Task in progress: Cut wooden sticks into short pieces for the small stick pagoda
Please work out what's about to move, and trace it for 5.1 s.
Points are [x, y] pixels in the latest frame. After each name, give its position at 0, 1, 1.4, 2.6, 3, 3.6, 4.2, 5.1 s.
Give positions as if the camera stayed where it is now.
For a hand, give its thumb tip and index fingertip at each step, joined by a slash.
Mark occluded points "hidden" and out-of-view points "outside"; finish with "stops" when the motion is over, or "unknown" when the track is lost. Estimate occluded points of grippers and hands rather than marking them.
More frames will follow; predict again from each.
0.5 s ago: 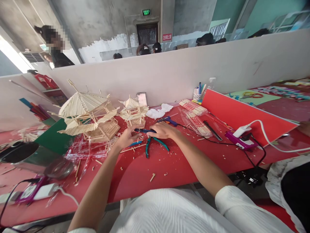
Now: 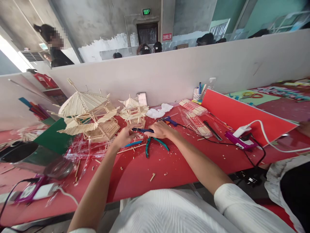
blue-handled cutters: [145, 131] [161, 127] [160, 134] [166, 138] stops
left hand: [140, 134]/[142, 125] [135, 135]/[141, 135] [135, 138]/[142, 139] [138, 140]/[139, 141] [138, 141]/[139, 142] [145, 131]/[145, 131] [149, 132]/[144, 130] [149, 133]/[144, 130]
right hand: [145, 134]/[153, 133] [158, 129]/[164, 129] [158, 137]/[162, 133] [149, 126]/[149, 122] [149, 127]/[148, 124] [145, 130]/[145, 126] [144, 131]/[145, 128] [144, 131]/[144, 131]

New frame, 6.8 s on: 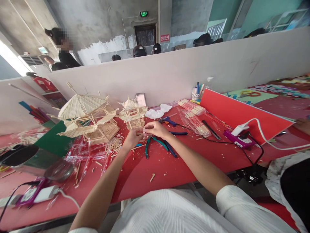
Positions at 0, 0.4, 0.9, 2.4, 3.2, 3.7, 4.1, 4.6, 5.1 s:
blue-handled cutters: [165, 138] [165, 138] [164, 135] [149, 130] [149, 130] [149, 130] [149, 129] [147, 131] [144, 129]
left hand: [149, 135]/[145, 133] [149, 136]/[146, 136] [145, 134]/[141, 134] [147, 136]/[143, 136] [146, 135]/[142, 137] [146, 135]/[142, 136] [135, 136]/[134, 136] [136, 131]/[139, 125] [140, 133]/[139, 127]
right hand: [142, 132]/[144, 130] [143, 130]/[144, 130] [163, 142]/[169, 134] [153, 132]/[148, 131] [150, 133]/[153, 134] [150, 132]/[155, 134] [151, 131]/[154, 131] [150, 134]/[154, 133] [148, 132]/[151, 131]

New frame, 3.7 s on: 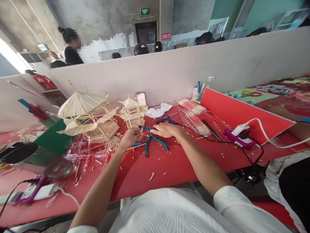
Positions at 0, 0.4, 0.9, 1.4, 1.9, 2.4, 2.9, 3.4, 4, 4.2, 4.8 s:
blue-handled cutters: [150, 129] [149, 127] [147, 130] [145, 128] [144, 128] [144, 129] [144, 130] [144, 129] [143, 129] [143, 128] [131, 133]
left hand: [146, 134]/[142, 135] [135, 135]/[134, 135] [136, 130]/[139, 124] [140, 132]/[139, 126] [139, 132]/[138, 127] [138, 132]/[137, 127] [133, 132]/[137, 130] [132, 131]/[137, 128] [131, 130]/[134, 130] [130, 129]/[134, 129] [119, 123]/[122, 123]
right hand: [150, 131]/[155, 133] [152, 130]/[154, 130] [150, 133]/[154, 132] [148, 131]/[151, 130] [146, 128]/[153, 130] [146, 128]/[155, 130] [145, 130]/[154, 130] [143, 130]/[153, 129] [143, 130]/[152, 129] [142, 129]/[151, 128] [132, 137]/[137, 130]

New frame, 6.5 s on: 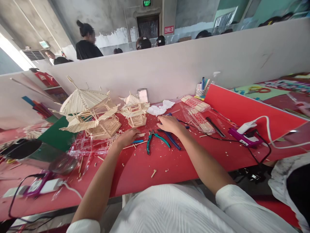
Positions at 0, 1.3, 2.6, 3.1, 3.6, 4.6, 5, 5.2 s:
left hand: [139, 136]/[141, 136] [138, 139]/[140, 137] [145, 133]/[146, 134] [145, 135]/[145, 135] [144, 132]/[142, 136] [144, 133]/[142, 136] stops
right hand: [159, 124]/[160, 121] [144, 136]/[146, 136] [141, 129]/[141, 129] [141, 132]/[141, 130] stops

